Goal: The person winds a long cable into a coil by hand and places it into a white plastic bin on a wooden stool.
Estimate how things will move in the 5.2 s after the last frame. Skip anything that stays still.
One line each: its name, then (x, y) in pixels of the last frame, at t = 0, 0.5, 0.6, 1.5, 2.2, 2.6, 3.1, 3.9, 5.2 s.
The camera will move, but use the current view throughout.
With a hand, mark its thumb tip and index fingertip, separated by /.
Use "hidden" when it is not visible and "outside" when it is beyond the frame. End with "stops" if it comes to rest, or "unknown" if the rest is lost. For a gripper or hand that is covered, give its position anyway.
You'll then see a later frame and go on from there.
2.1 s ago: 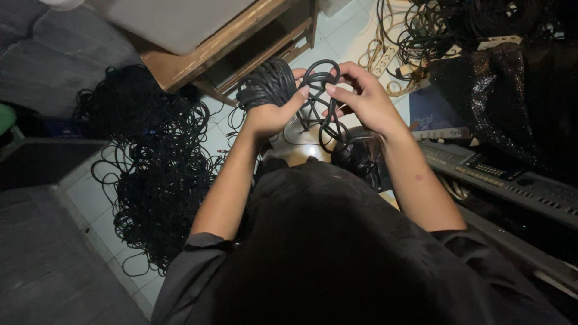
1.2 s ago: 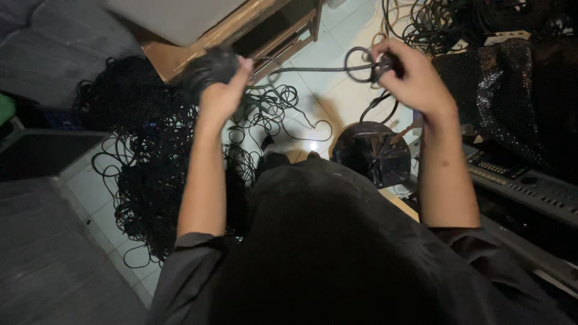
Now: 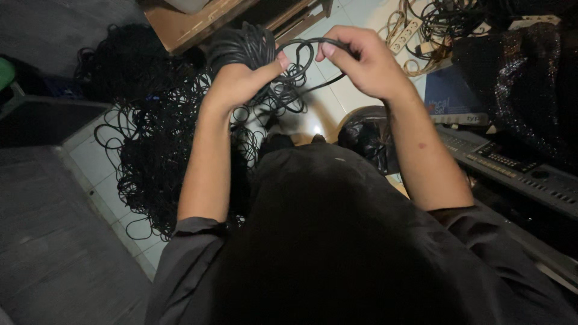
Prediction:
coiled black cable: (242, 51) (241, 41) (241, 39) (239, 41) (239, 44) (236, 43) (223, 43) (239, 46) (236, 43)
left hand: (283, 60)/(282, 54) (278, 49)/(276, 41) (280, 48)/(278, 42) (280, 50)/(274, 41) (277, 46)/(283, 45) (267, 37)/(279, 29) (253, 32)/(261, 41) (278, 39)/(283, 48) (277, 50)/(280, 51)
right hand: (325, 50)/(322, 59) (334, 50)/(326, 55) (336, 50)/(330, 55) (335, 54)/(328, 61) (351, 40)/(348, 49) (360, 28)/(351, 41) (384, 21)/(381, 23) (343, 75)/(337, 69) (332, 105)/(317, 94)

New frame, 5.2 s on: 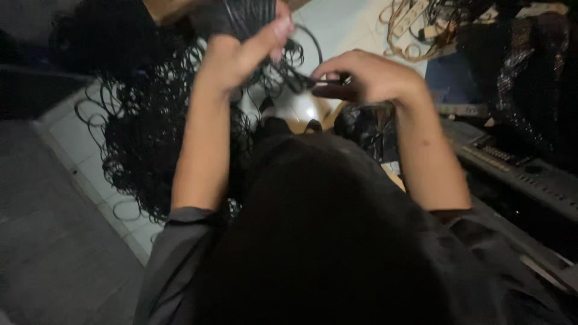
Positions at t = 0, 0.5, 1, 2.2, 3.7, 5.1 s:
coiled black cable: (237, 18) (248, 21) (249, 12) (292, 18) (291, 34) (259, 4)
left hand: (282, 28)/(285, 30) (288, 51)/(282, 51) (282, 39)/(274, 48) (330, 53)/(314, 50) (327, 48)/(312, 45) (299, 19)/(285, 28)
right hand: (336, 92)/(321, 80) (364, 72)/(351, 71) (398, 53)/(392, 57) (396, 70)/(382, 50) (470, 113)/(442, 113) (472, 90)/(464, 79)

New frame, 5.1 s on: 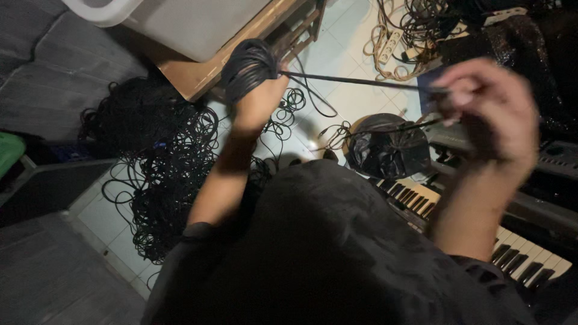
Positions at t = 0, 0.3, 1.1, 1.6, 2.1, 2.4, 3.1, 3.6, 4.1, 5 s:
coiled black cable: (250, 66) (279, 78) (224, 62) (247, 67) (266, 68) (237, 72) (225, 73) (249, 71) (268, 89) (282, 104)
left hand: (285, 70)/(275, 79) (311, 80)/(299, 82) (262, 61)/(254, 65) (283, 66)/(274, 67) (304, 83)/(291, 82) (274, 74)/(266, 69) (256, 57)/(263, 71) (275, 63)/(281, 79) (288, 95)/(305, 97) (288, 94)/(310, 111)
right hand: (445, 96)/(436, 88) (332, 119)/(347, 63) (400, 75)/(391, 67) (389, 94)/(375, 89) (308, 89)/(316, 82) (412, 68)/(407, 58) (398, 87)/(388, 88) (319, 96)/(321, 58) (300, 97)/(287, 76) (329, 60)/(324, 53)

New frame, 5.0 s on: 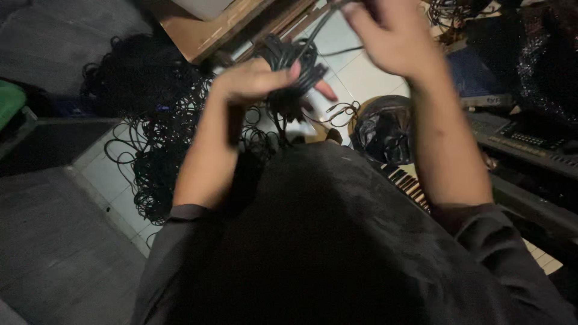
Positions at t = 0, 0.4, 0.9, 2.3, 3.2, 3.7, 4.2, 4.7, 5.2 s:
coiled black cable: (291, 70) (247, 8) (261, 22) (276, 79) outside (320, 27) (366, 77) (326, 1) outside
left hand: (298, 59)/(320, 81) (271, 11)/(282, 49) (304, 9)/(309, 36) (277, 19)/(293, 95) outside/(344, 10) outside (370, 46)/(381, 99) outside outside
right hand: (346, 25)/(342, 16) (308, 115)/(294, 103) (313, 127)/(301, 109) (364, 39)/(361, 35) (335, 110)/(330, 96) (378, 75)/(371, 59) (393, 40)/(399, 33) (358, 65)/(344, 59) (365, 85)/(357, 88)

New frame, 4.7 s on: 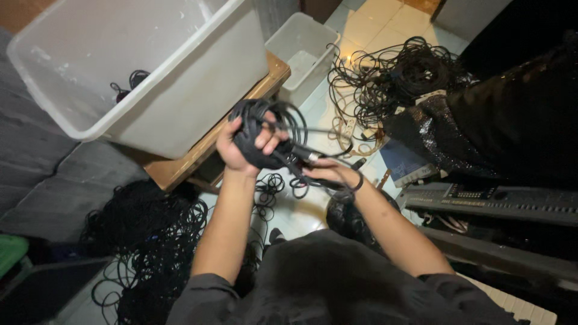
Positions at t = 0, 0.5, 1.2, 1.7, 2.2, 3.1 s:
coiled black cable: (264, 134) (260, 130) (286, 165) (280, 150) (280, 149) (313, 148)
left hand: (233, 119)/(268, 119) (290, 127)/(287, 120) (263, 144)/(296, 168) (237, 129)/(271, 126) (241, 128)/(267, 125) (272, 121)/(319, 118)
right hand: (303, 167)/(294, 164) (307, 180)/(305, 183) (306, 146)/(303, 139) (319, 145)/(294, 127) (313, 160)/(311, 133) (311, 178)/(322, 150)

